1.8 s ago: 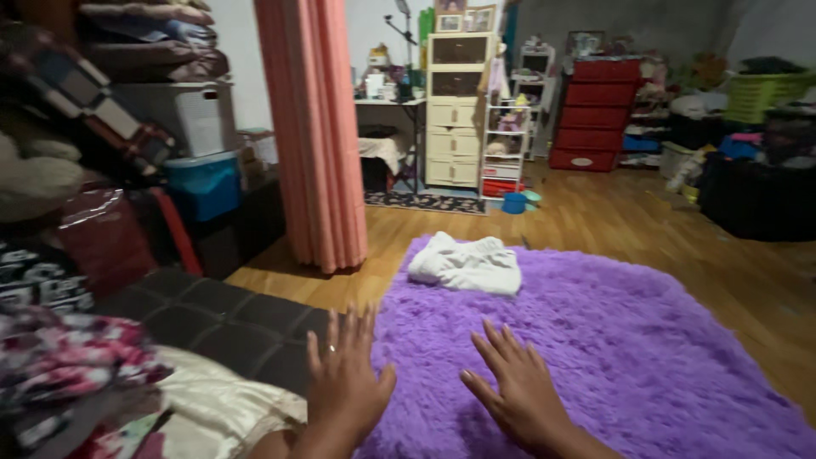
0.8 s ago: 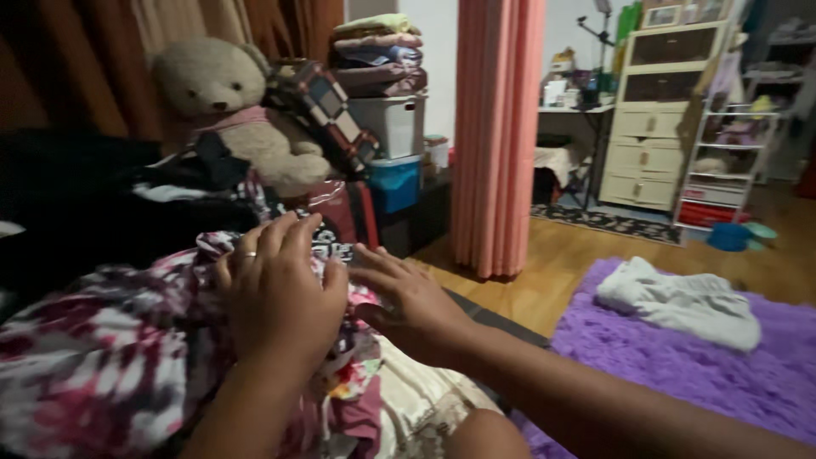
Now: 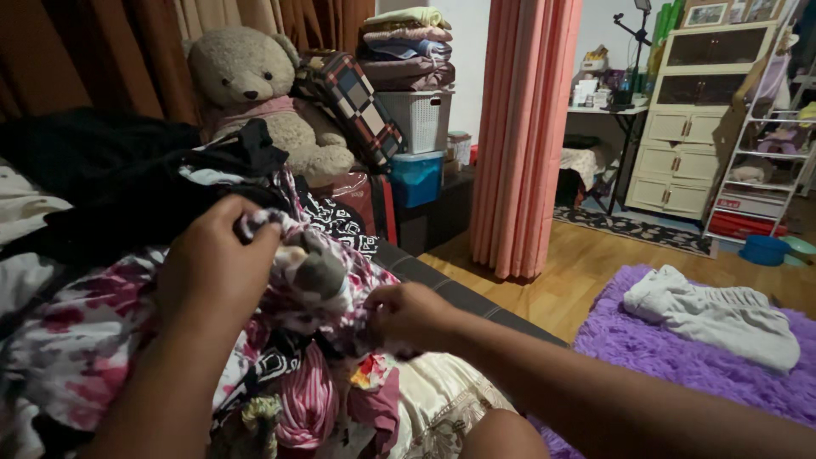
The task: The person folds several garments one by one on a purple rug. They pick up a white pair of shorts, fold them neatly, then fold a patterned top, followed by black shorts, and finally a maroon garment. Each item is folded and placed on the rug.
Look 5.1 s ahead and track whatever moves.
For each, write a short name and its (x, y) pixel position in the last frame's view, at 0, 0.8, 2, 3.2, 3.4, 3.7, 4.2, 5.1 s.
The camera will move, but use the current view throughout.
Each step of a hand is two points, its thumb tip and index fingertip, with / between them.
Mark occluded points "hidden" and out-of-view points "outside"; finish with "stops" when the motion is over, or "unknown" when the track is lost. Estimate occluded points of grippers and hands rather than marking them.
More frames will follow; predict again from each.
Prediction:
pink, black and white tie-dye top: (261, 312) (450, 259) (735, 318) outside outside outside outside outside
left hand: (274, 224)/(257, 221) (495, 161)/(498, 143) (793, 131)/(773, 152) outside outside outside outside (736, 358)/(735, 365)
right hand: (370, 318)/(361, 308) (536, 167)/(522, 172) outside outside outside outside outside outside

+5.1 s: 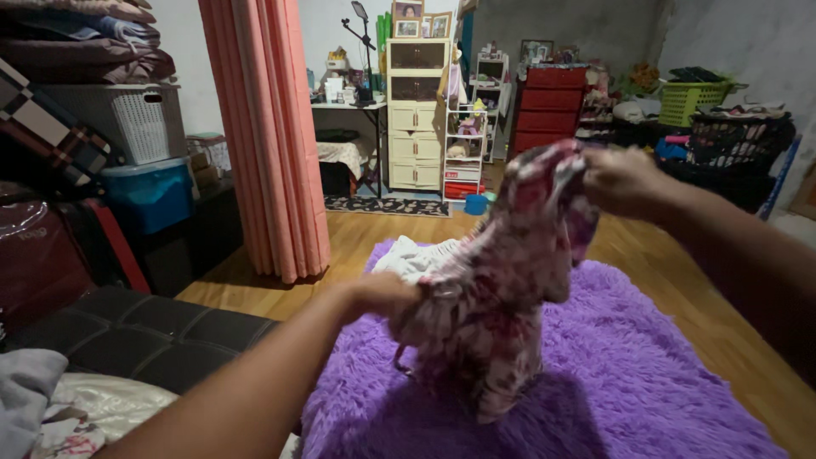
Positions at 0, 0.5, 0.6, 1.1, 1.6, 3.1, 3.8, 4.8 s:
pink, black and white tie-dye top: (497, 287) (470, 291) (471, 273) (462, 325) (481, 292) (469, 297) (468, 310) (486, 270)
left hand: (413, 320)/(417, 324) (448, 159)/(476, 175) (472, 178)/(489, 185) (463, 196)/(472, 208) (477, 181)/(485, 178) (478, 191)/(482, 167) (451, 185)/(463, 191) (500, 198)/(503, 180)
right hand: (575, 171)/(575, 185) (518, 198)/(504, 210) (506, 215)/(495, 225) (540, 216)/(532, 207) (504, 236)/(498, 233) (477, 307)/(459, 272) (502, 353)/(478, 336) (527, 139)/(524, 139)

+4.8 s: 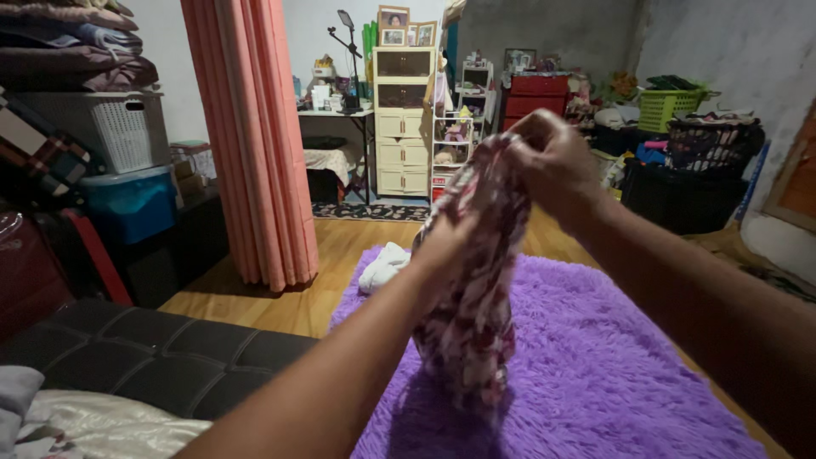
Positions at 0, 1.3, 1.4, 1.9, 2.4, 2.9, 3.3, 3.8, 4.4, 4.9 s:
pink, black and white tie-dye top: (474, 274) (463, 253) (463, 257) (486, 255) (495, 293) (461, 266) (481, 273) (490, 296) (437, 255) (433, 271)
left hand: (487, 203)/(490, 185) (383, 126)/(366, 148) (385, 123)/(368, 146) (399, 162)/(393, 169) (518, 137)/(506, 153) (480, 99)/(501, 95) (427, 130)/(451, 123) (505, 179)/(510, 179) (482, 117)/(476, 139) (441, 118)/(444, 129)
right hand: (512, 145)/(509, 145) (612, 140)/(610, 147) (605, 143)/(607, 145) (623, 155)/(609, 158) (534, 115)/(508, 130) (522, 200)/(514, 185) (548, 150)/(543, 128) (521, 200)/(503, 177) (513, 322)/(490, 355) (535, 277)/(524, 271)

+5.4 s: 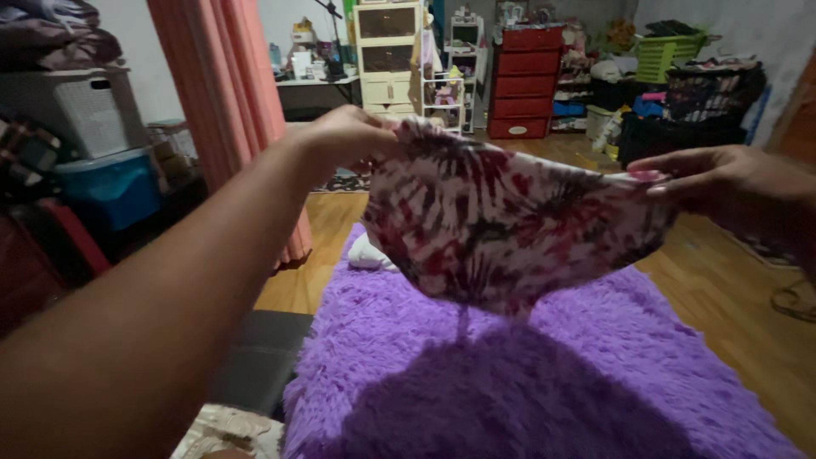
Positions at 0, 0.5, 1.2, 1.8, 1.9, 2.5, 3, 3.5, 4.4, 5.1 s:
pink, black and white tie-dye top: (504, 223) (553, 184) (499, 351) (504, 350) (507, 350) (506, 351) (510, 346) (515, 361) (508, 357) (489, 348)
left hand: (401, 150)/(400, 151) (440, 145)/(444, 131) (413, 325)/(414, 325) (446, 329)/(441, 326) (447, 324)/(439, 323) (456, 329)/(446, 324) (503, 276)/(524, 264) (488, 371)/(496, 353) (440, 351)/(437, 340) (436, 414)/(453, 378)
right hand: (653, 192)/(640, 175) (711, 151)/(702, 142) (600, 381)/(604, 381) (520, 402)/(514, 360) (521, 402)/(515, 360) (521, 402)/(517, 362) (521, 390)/(518, 360) (536, 293)/(529, 277) (557, 282)/(541, 284) (582, 449)/(578, 424)

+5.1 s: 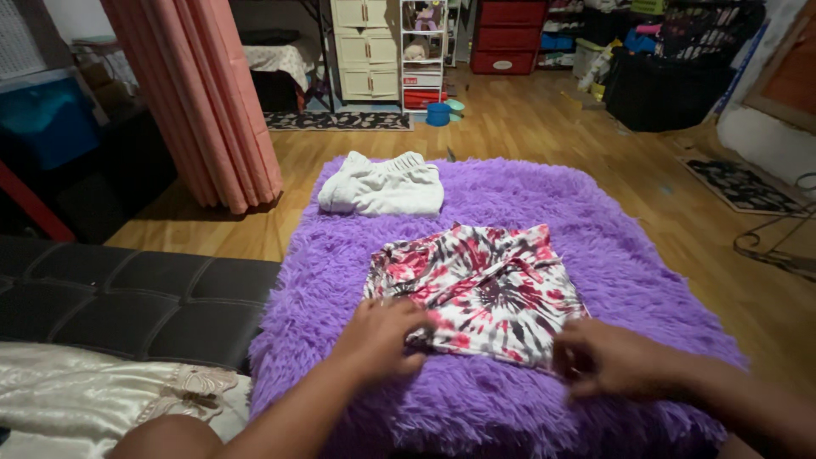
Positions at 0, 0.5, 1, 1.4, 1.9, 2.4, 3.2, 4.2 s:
pink, black and white tie-dye top: (474, 293) (477, 287) (467, 287) (469, 293) (464, 290) (449, 303) (504, 306) (501, 292)
left hand: (416, 362)/(435, 326) (418, 338)/(414, 327) (393, 283)/(352, 276) (396, 285)/(389, 299) (377, 272)/(380, 272) (378, 255)/(380, 248) (492, 335)/(487, 299) (463, 264)/(442, 260)
right hand: (567, 393)/(563, 368) (591, 289)/(578, 289) (545, 294)/(544, 270) (547, 338)/(561, 329) (493, 318)/(491, 269) (464, 287)/(461, 299) (547, 294)/(551, 262) (473, 363)/(467, 325)

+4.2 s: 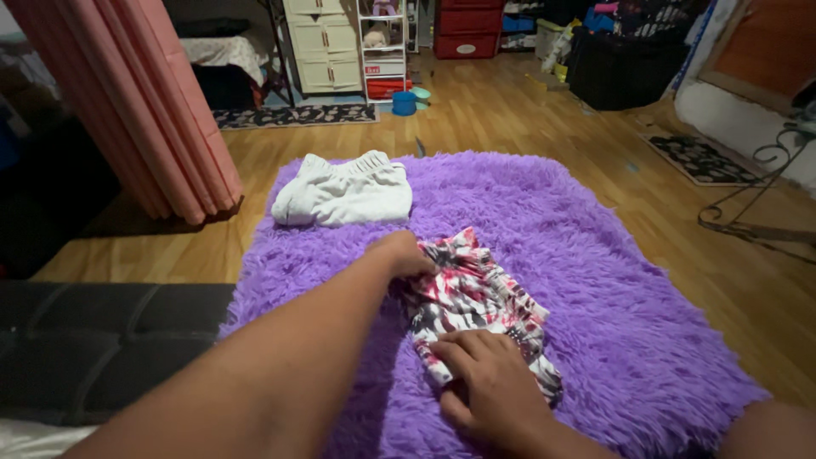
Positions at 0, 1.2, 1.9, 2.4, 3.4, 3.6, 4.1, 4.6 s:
pink, black and white tie-dye top: (474, 306) (382, 222) (352, 164) (361, 190) (356, 193) (344, 194) stops
left hand: (433, 273)/(410, 268) (310, 189)/(324, 188) (300, 155)/(306, 150) (298, 173)/(298, 162) (312, 193)/(285, 172) (305, 224)/(270, 194) (325, 322)/(296, 289) (317, 384)/(279, 333)
right hand: (447, 393)/(438, 349) (450, 219)/(433, 215) (396, 169)/(389, 150) (397, 196)/(401, 174) (389, 228)/(390, 200) (404, 248)/(409, 211) (419, 320)/(430, 279) (379, 375)/(393, 318)

